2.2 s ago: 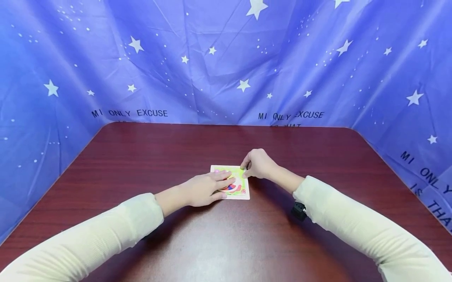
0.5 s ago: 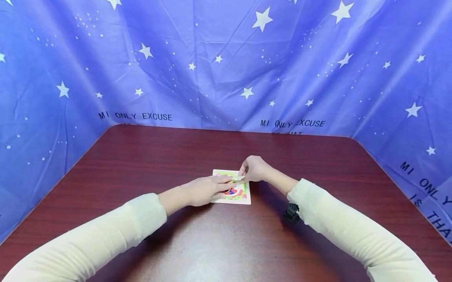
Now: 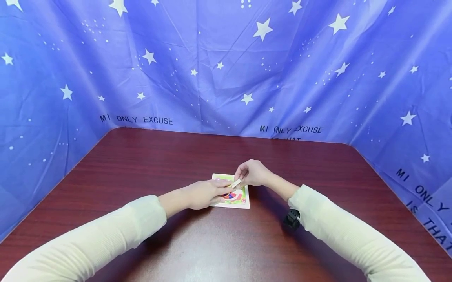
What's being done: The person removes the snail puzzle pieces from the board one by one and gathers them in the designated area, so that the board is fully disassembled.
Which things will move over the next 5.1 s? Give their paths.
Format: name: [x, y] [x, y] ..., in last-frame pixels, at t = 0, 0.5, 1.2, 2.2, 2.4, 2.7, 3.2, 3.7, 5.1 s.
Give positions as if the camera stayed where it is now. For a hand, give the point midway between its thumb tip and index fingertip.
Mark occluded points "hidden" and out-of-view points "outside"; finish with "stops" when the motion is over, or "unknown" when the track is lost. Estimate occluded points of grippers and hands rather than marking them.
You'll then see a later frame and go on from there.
yellow-green corner puzzle piece: [236, 183] [241, 176] [260, 171] [294, 170] [298, 172] [300, 172] [301, 172] [303, 171] [307, 172]
left hand: [233, 196] [233, 196] [233, 196] [233, 196] [233, 196] [233, 195] [231, 195] [225, 194] [223, 200]
right hand: [240, 185] [247, 179] [266, 173] [301, 173] [305, 174] [307, 175] [309, 174] [310, 174] [314, 175]

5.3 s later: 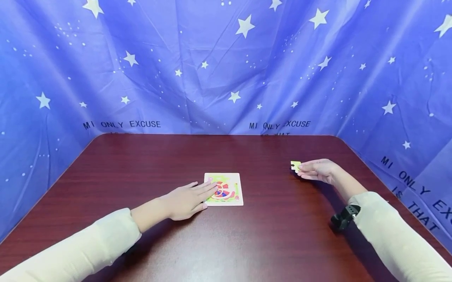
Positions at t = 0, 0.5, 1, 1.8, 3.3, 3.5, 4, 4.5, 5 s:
right hand: [303, 168] [303, 168] [299, 172] [299, 171] [231, 181] stops

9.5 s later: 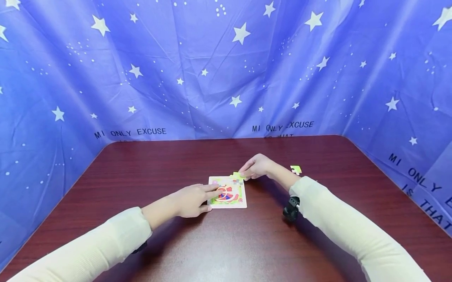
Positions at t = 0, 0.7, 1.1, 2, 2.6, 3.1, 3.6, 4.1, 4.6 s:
yellow-green edge puzzle piece: [239, 176] [264, 175] [274, 169] [280, 168] stops
right hand: [243, 175] [270, 175] [280, 168] [286, 166] [287, 166] [287, 165] [270, 163] [242, 168] [224, 178]

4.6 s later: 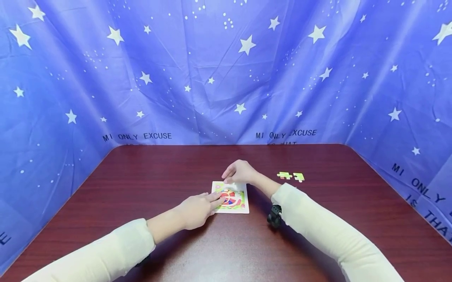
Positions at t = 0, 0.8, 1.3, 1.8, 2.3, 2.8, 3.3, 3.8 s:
pink and green corner puzzle piece: [220, 187] [220, 187] [220, 187] [220, 187] [222, 186] [224, 186] [226, 181] [238, 180]
right hand: [227, 182] [226, 185] [226, 183] [225, 183] [222, 188] [222, 185] [228, 179] [242, 177]

